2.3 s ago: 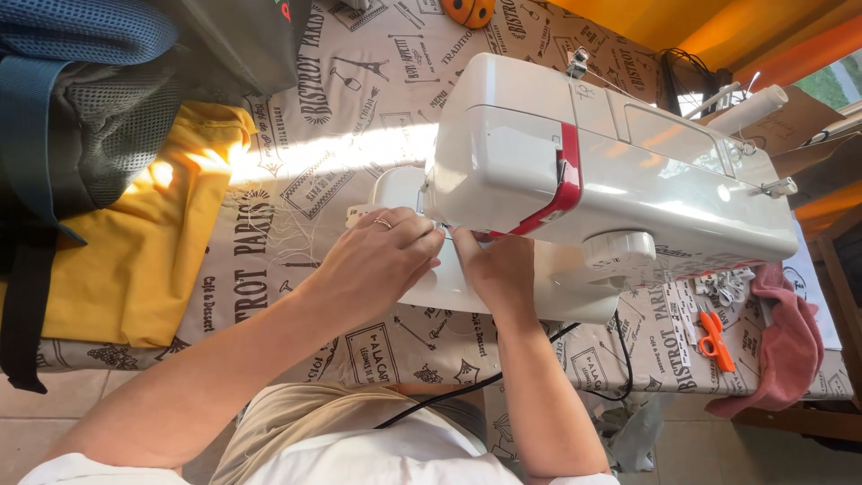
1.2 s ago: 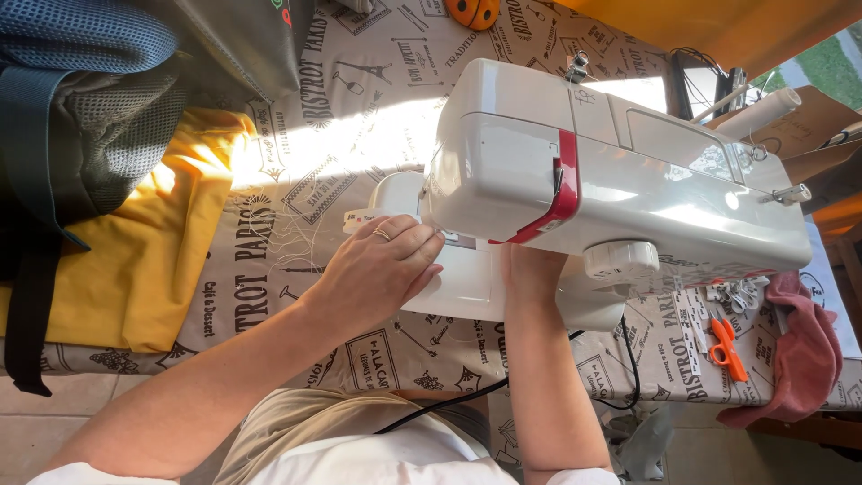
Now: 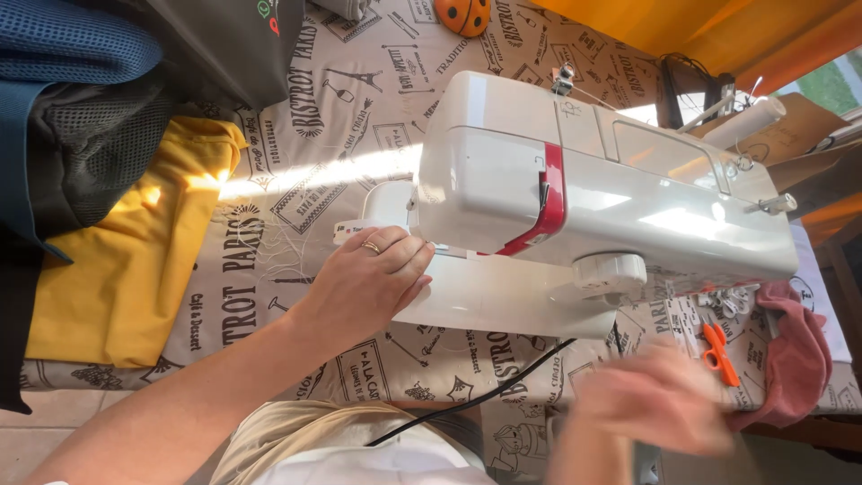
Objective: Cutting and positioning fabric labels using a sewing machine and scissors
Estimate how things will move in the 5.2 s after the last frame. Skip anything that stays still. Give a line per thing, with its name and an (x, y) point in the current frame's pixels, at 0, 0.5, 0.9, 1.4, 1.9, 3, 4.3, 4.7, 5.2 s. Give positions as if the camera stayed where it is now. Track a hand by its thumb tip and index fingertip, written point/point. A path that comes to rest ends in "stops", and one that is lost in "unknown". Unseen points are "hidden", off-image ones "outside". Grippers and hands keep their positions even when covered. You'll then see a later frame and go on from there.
white printed fabric label: (354, 230) (355, 227) (356, 226) (358, 228) (357, 226) (362, 233) (364, 213) stops
left hand: (426, 276)/(430, 247) (429, 276)/(431, 244) (427, 274)/(431, 242) (431, 267)/(427, 249) (431, 265)/(423, 252) (432, 269)/(429, 255) (421, 259)/(407, 256) stops
right hand: (640, 351)/(655, 359) (812, 248)/(768, 188) (742, 263)/(761, 209) (586, 309)/(609, 296) (598, 313)/(599, 301) (456, 285)/(460, 261) (591, 312)/(606, 298) (588, 323)/(578, 309) (521, 285)/(512, 277)

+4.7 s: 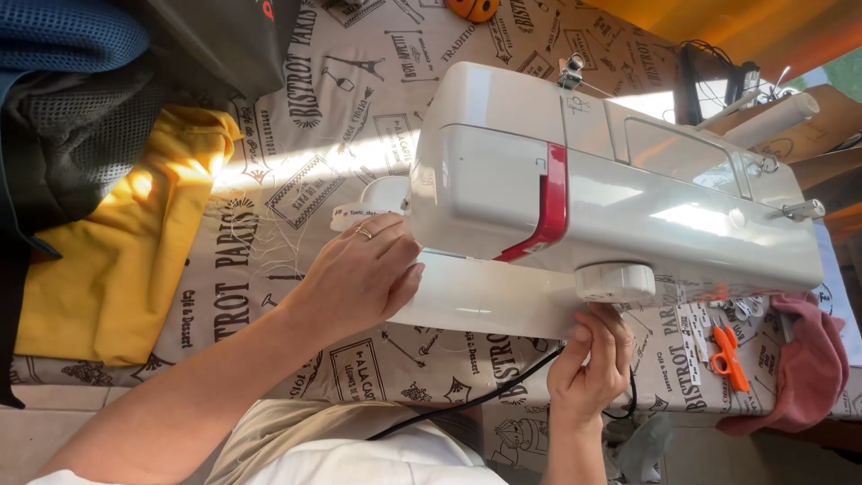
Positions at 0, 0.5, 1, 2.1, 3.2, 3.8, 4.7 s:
orange thread snips: (727, 358) (727, 358) (727, 358) (744, 348) (346, 350) (344, 352) (403, 356)
white printed fabric label: (356, 214) (357, 214) (348, 213) hidden (309, 287) (309, 289) (353, 335)
left hand: (415, 261)/(401, 259) (417, 262)/(403, 257) (417, 260)/(406, 247) (361, 215)/(359, 222) (315, 269)/(308, 283) (313, 271)/(306, 284) (336, 308)/(340, 317)
right hand: (589, 331)/(580, 315) (520, 290)/(511, 282) (516, 263)/(510, 248) (731, 347)/(740, 346) (345, 291)/(317, 303) (343, 292)/(317, 307) (366, 343)/(392, 323)

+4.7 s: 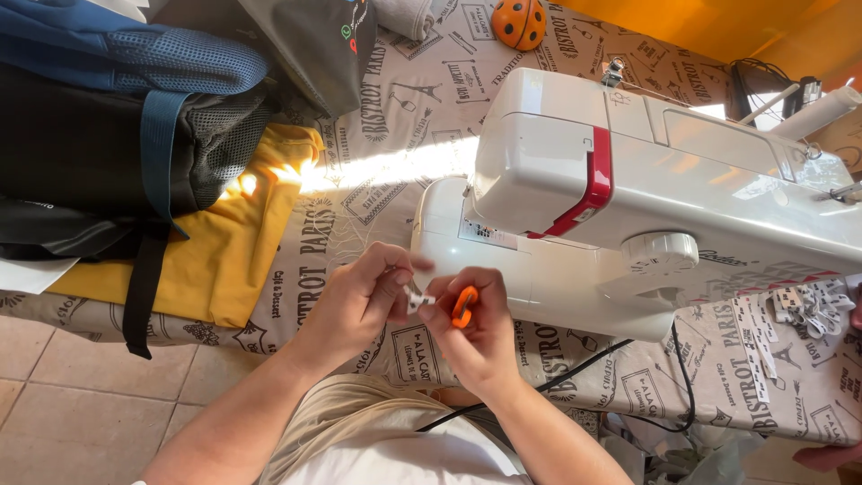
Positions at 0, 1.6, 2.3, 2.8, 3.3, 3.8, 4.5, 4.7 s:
orange thread snips: (463, 306) (544, 382) outside (803, 373) stops
white printed fabric label: (418, 299) (484, 353) outside hidden hidden hidden hidden hidden
white printed fabric label strip: hidden hidden hidden hidden outside (669, 377) (607, 352) (581, 350)
left hand: (405, 273)/(408, 281) (397, 268)/(423, 256) unknown
right hand: (427, 308)/(450, 292) (510, 360)/(519, 359) outside (775, 368)/(797, 381) outside (755, 365)/(778, 350) (642, 344)/(665, 327) (608, 338)/(613, 331)

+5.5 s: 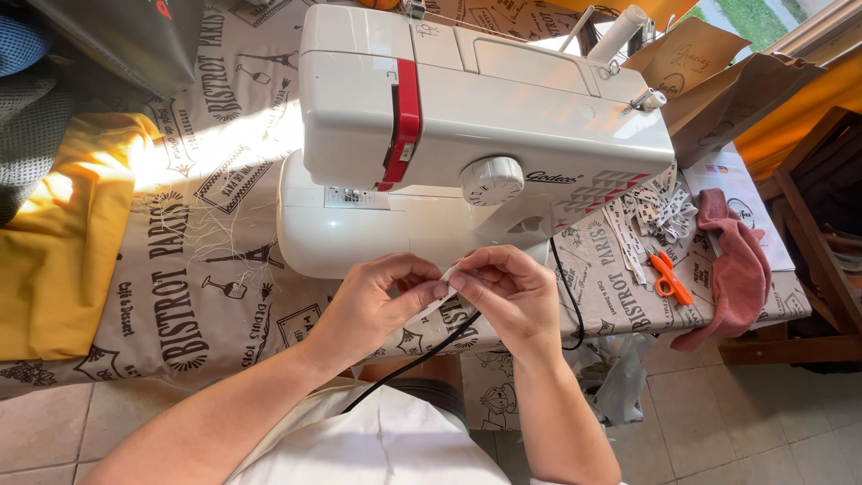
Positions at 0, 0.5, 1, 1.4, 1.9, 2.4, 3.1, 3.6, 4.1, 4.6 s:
white printed fabric label strip: (442, 288) (448, 284) (452, 275) (448, 280) (455, 280) (441, 284) (432, 278) (390, 260) (331, 224) (325, 223)
left hand: (445, 289)/(445, 284) (438, 295)/(432, 297) (441, 287)/(439, 281) (441, 282)/(447, 289) (438, 286)/(441, 299) (431, 288)/(436, 301) (424, 286)/(429, 295) (378, 267)/(386, 246) (291, 206)/(304, 206) (323, 173)/(325, 176)
right hand: (451, 281)/(461, 267) (470, 278)/(471, 265) (456, 283)/(470, 265) (467, 281)/(474, 270) (475, 274)/(479, 253) (450, 294)/(471, 260) (439, 287)/(471, 260) (404, 254)/(441, 242) (377, 223)/(390, 224) (372, 215)/(373, 216)

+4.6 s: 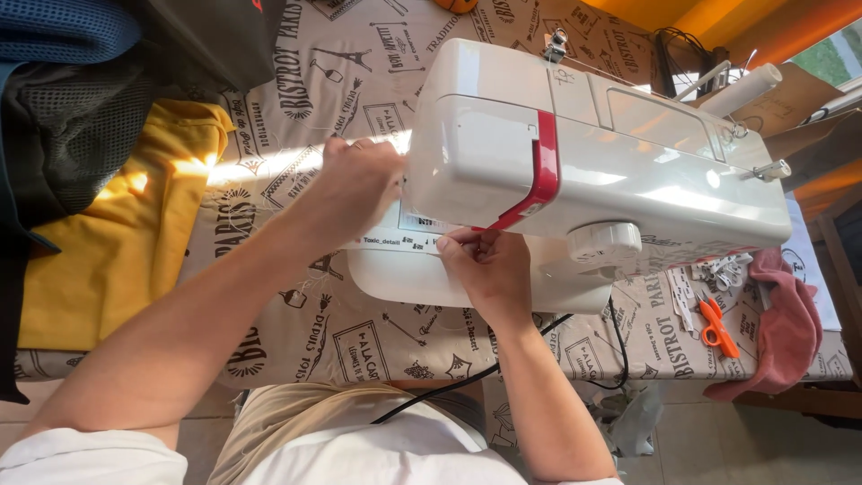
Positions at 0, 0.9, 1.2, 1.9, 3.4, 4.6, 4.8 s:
white printed fabric label strip: (397, 241) (380, 228) (382, 223) (369, 209) (364, 205) stops
left hand: (396, 187)/(397, 190) (425, 285)/(425, 249) (424, 278)/(420, 238) (425, 269)/(422, 228) (428, 267)/(424, 225) (433, 264)/(424, 229) (431, 264)/(421, 231)
right hand: (447, 241)/(445, 240) (442, 226)/(447, 253) (442, 229)/(453, 259) (465, 233)/(466, 250) (789, 213)/(751, 186) (569, 280)/(602, 275) (569, 283)/(598, 275)

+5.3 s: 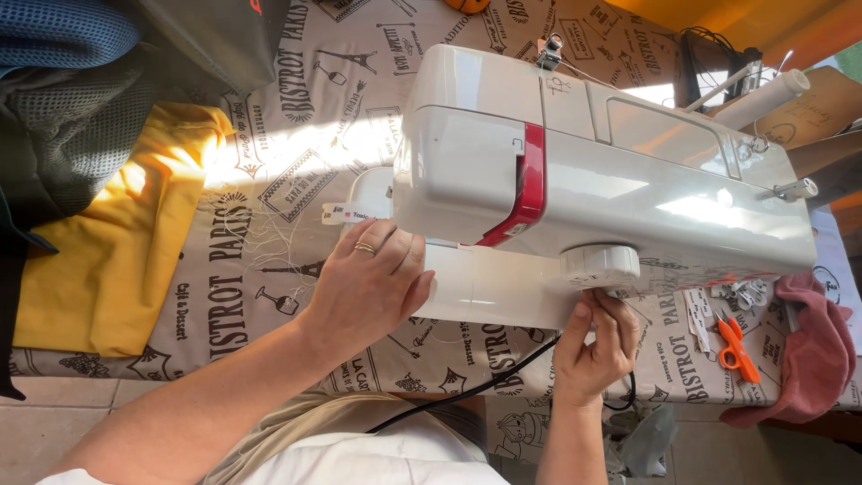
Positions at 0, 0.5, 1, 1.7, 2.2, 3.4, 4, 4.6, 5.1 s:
orange thread snips: (734, 349) (734, 349) (734, 349) (734, 349) (734, 349) (734, 349) (734, 349) (770, 344) (422, 374)
white printed fabric label strip: (356, 214) (354, 221) (358, 218) (357, 210) (353, 207) (335, 221) (341, 239) (347, 256) (316, 265)
left hand: (430, 273)/(420, 243) (429, 277)/(422, 245) (430, 275)/(421, 243) (426, 271)/(410, 248) (424, 270)/(402, 252) (426, 268)/(405, 238) (346, 216)/(355, 203) (362, 221)/(355, 227) (314, 252)/(313, 260)
right hand: (587, 307)/(586, 303) (592, 305)/(594, 296) (437, 264)/(436, 242) (484, 283)/(485, 263) (588, 302)/(585, 297) (527, 249)/(519, 250) (542, 397)/(536, 378) (760, 348)/(770, 348) (419, 341)/(397, 331)

